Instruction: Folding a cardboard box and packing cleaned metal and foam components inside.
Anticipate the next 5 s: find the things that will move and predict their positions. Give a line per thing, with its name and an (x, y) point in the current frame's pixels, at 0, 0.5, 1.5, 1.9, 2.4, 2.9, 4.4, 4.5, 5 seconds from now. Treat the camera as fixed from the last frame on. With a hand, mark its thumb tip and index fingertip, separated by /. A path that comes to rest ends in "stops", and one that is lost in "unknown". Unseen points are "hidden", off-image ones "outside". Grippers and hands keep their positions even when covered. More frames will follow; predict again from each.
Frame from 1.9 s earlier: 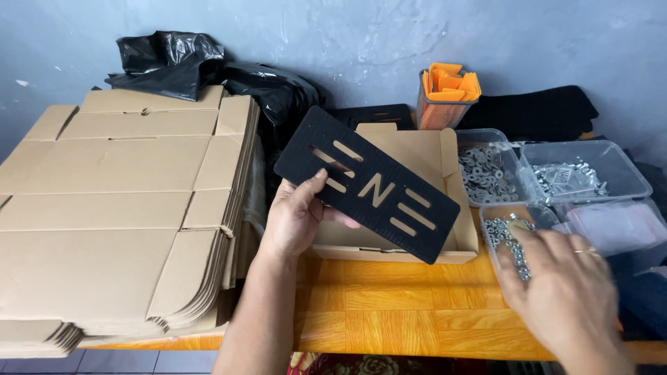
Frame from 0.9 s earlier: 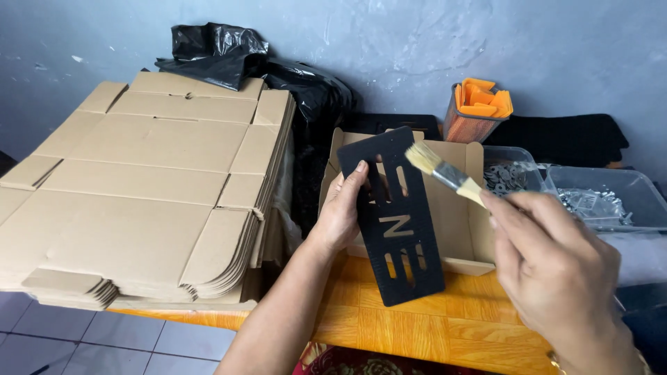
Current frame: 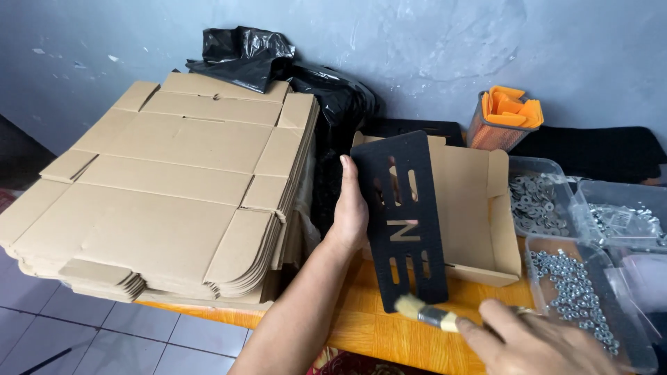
paintbrush with orange-tipped handle: (452, 323) (429, 315) (463, 330) (451, 202) (470, 186) (417, 195) (444, 239) (444, 303) (417, 252)
left hand: (344, 157)/(396, 158) (336, 158)/(402, 164) (351, 153)/(404, 167) (353, 157)/(405, 167) (354, 157)/(409, 168) (344, 161)/(405, 161) (355, 157)/(397, 157) (353, 155)/(397, 161) (360, 155)/(405, 163)
right hand: (490, 363)/(460, 311) (456, 332)/(442, 303) (484, 374)/(467, 334) (469, 250)/(462, 214) (483, 222)/(478, 194) (430, 234)/(422, 202) (460, 288)/(454, 255) (454, 346)/(450, 308) (435, 293)/(424, 261)

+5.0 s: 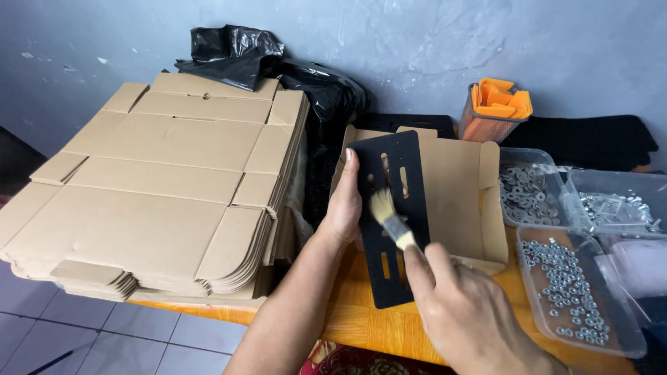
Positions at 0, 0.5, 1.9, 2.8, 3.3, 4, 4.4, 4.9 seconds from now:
black slotted plate with N cutout: (394, 214) (396, 218) (367, 245) (362, 240) (357, 238) (359, 237) (358, 237) (362, 227)
paintbrush with orange-tipped handle: (407, 243) (400, 254) (409, 222) (453, 318) (447, 311) (463, 317) (447, 306) (483, 325)
left hand: (349, 148)/(395, 155) (352, 152)/(388, 153) (364, 159)/(382, 184) (344, 154)/(380, 177) (338, 157)/(372, 177) (316, 156)/(369, 175) (327, 158)/(364, 175) (302, 156)/(353, 164)
right hand: (426, 282)/(414, 252) (420, 297)/(408, 265) (431, 249)/(414, 225) (481, 325)/(457, 310) (472, 323)/(451, 305) (494, 338)/(467, 313) (473, 316)/(451, 296) (515, 349)/(489, 326)

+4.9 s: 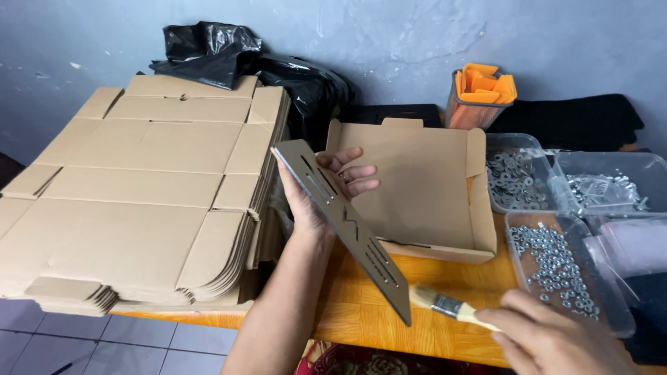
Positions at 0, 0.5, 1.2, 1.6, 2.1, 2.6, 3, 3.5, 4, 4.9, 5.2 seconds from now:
black slotted plate with N cutout: (345, 225) (361, 208) (388, 195) (425, 174) (409, 209) (407, 216) (401, 223) (398, 225) (390, 231) (397, 230) (396, 229)
paintbrush with orange-tipped handle: (472, 316) (603, 272) (533, 258) stops
left hand: (279, 156)/(332, 161) (291, 147)/(331, 157) (314, 149)/(337, 142) (363, 164)/(339, 153) (396, 206)/(379, 168) (406, 216)/(384, 196) (408, 220)/(383, 207) (408, 277)/(393, 206) (394, 271)/(377, 187) (397, 266)/(377, 211) (409, 265)/(380, 206)
right hand: (504, 337)/(478, 316) (619, 299)/(615, 271) (471, 254)/(477, 219) (510, 182)/(507, 157) (473, 198)/(463, 188) (456, 220)/(457, 194) (457, 221)/(454, 196) (427, 218)/(429, 206) (380, 212)/(379, 191) (409, 225)/(409, 217) (411, 235)/(410, 219)

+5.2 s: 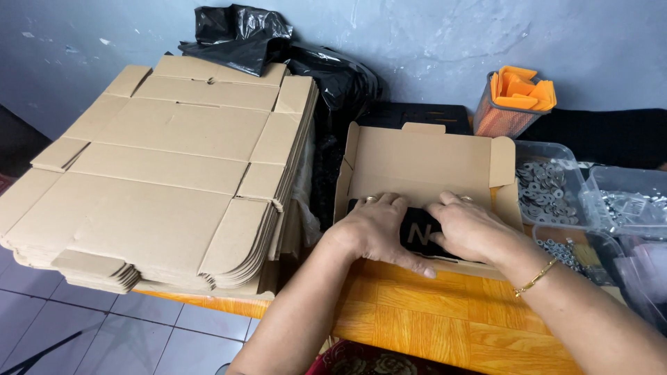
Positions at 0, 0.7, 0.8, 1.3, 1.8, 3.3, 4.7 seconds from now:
black slotted plate with N cutout: (419, 231) (421, 232) (422, 232) (423, 232) (423, 233) (421, 232) (433, 234)
left hand: (434, 271)/(404, 207) (413, 277)/(409, 245) (411, 271)/(407, 246) (434, 286)/(416, 219) (430, 255)/(394, 210) (425, 224)/(391, 210) (450, 221)/(427, 197)
right hand: (433, 238)/(433, 222) (439, 252)/(434, 217) (441, 252)/(431, 215) (460, 257)/(451, 213) (471, 258)/(454, 209) (441, 227)/(440, 208) (542, 165)/(540, 163)

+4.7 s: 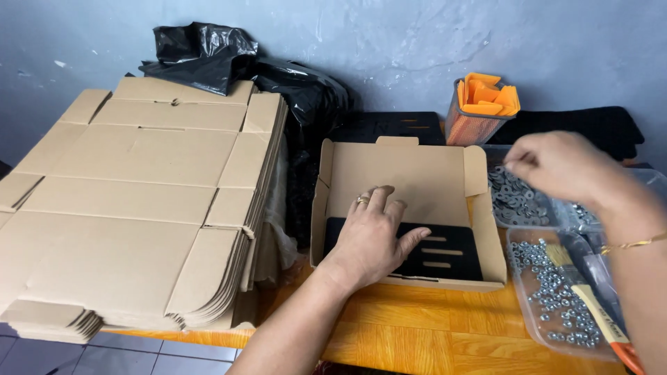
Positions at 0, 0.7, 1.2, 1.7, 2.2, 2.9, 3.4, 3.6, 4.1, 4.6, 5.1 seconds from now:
paintbrush with orange-tipped handle: (588, 298) (588, 298) (588, 298) (588, 298) (588, 298) (588, 298) (588, 298) (588, 298) (599, 300) (630, 277) (448, 324)
black foam pad: hidden (578, 123) (579, 125) (575, 114) (600, 105) (473, 318) (423, 330) (438, 350) outside outside outside
left hand: (425, 232)/(402, 208) (419, 289)/(419, 248) (427, 292)/(418, 245) (425, 288)/(420, 244) (432, 280)/(421, 244) (399, 241)/(411, 230) (366, 253)/(388, 243) (375, 269)/(382, 258) (354, 283)/(374, 277) (414, 322)/(397, 314) (403, 337)/(406, 301)
right hand: (511, 168)/(509, 166) (502, 139)/(528, 123) (510, 137)/(521, 132) (566, 104)/(570, 107) (643, 91)/(650, 89) (384, 318)/(397, 289) (475, 301)/(485, 278) (512, 300)/(535, 274) (614, 324)/(611, 300) (663, 296)/outside (492, 341)/(483, 330)

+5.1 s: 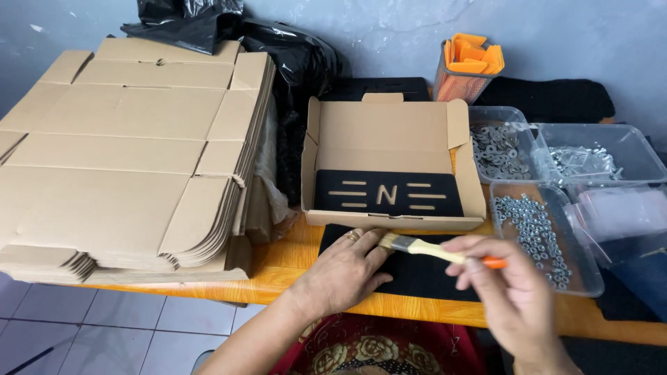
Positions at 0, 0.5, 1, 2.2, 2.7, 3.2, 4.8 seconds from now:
paintbrush with orange-tipped handle: (430, 250) (470, 263) (468, 270) (368, 264) (443, 267) (467, 267) (561, 301)
black foam pad: (412, 267) (412, 267) (412, 267) (412, 267) (412, 267) (412, 267) (423, 315)
left hand: (391, 277)/(393, 245) (381, 274)/(383, 243) (381, 273)/(381, 243) (316, 237)/(353, 217) (383, 275)/(373, 244) (379, 289)/(374, 248) (375, 261)/(378, 238)
right hand: (472, 266)/(464, 257) (483, 287)/(476, 274) (503, 304)/(495, 295) (399, 282)/(390, 279) (477, 293)/(463, 278) (502, 296)/(487, 281) (608, 321)/(599, 324)

